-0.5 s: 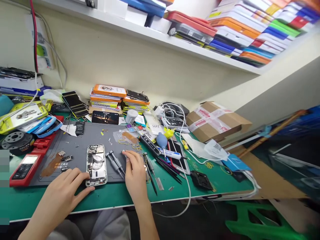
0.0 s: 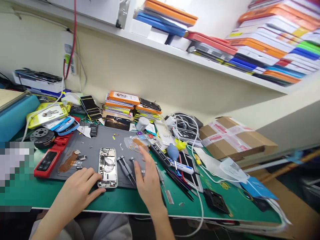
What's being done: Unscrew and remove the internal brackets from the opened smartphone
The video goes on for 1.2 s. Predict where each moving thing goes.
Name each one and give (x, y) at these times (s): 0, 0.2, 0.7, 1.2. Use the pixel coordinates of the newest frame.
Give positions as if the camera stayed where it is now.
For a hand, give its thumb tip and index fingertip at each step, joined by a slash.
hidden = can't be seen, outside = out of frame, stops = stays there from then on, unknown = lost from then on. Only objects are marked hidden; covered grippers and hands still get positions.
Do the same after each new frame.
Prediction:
right hand: (136, 162)/(139, 147) (124, 139)/(121, 128) (118, 134)/(118, 126) (126, 135)/(123, 125)

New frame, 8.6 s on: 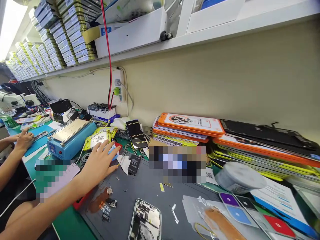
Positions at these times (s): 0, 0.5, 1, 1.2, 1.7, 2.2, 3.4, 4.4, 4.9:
bunch of yellow and blue parts packages: (101, 140) (100, 138) (96, 134) (96, 133) (98, 130) (96, 128) stops
black phone screen assembly: hidden hidden hidden (99, 148) (105, 147) (107, 144) (119, 227) outside outside
left hand: (116, 162)/(120, 147) (103, 145)/(106, 137) (97, 139)/(99, 134) (95, 138)/(96, 132) (93, 136)/(94, 130) (90, 132)/(92, 127) (89, 129)/(88, 123) stops

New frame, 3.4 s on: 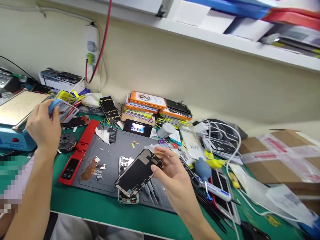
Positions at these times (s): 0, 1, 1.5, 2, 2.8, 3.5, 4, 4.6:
bunch of yellow and blue parts packages: (65, 106) (65, 105) (65, 105) (64, 105) (63, 110) (60, 111) (58, 111) (63, 111)
black phone screen assembly: (138, 173) (155, 182) (186, 195) (179, 193) (156, 193) stops
white-framed phone screen assembly: (75, 122) (75, 122) (75, 122) (75, 122) (75, 122) (74, 125) (78, 125) (95, 134)
left hand: (58, 108)/(53, 101) (58, 107)/(52, 98) (58, 109)/(51, 97) (56, 108)/(50, 97) (55, 111)/(55, 107) (50, 114)/(50, 110) (49, 115)/(50, 111) (53, 117)/(56, 113)
right hand: (152, 162)/(155, 150) (165, 173)/(167, 161) (192, 178)/(192, 170) (172, 171)/(170, 162) (127, 142)/(122, 136) (78, 130)/(78, 122) (83, 128)/(82, 119) (113, 139)/(108, 121)

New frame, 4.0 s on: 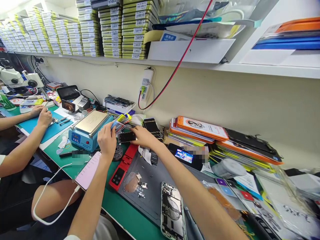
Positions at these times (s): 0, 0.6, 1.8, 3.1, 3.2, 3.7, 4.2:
white-framed phone screen assembly: (127, 137) (155, 149) (154, 156) (145, 165) (143, 163) (131, 138) (125, 139)
right hand: (129, 140)/(129, 132) (165, 158)/(165, 140) (163, 166)/(160, 146) (157, 168)/(150, 150) (156, 164)/(147, 147) (131, 136)/(131, 131) (127, 134)/(127, 132)

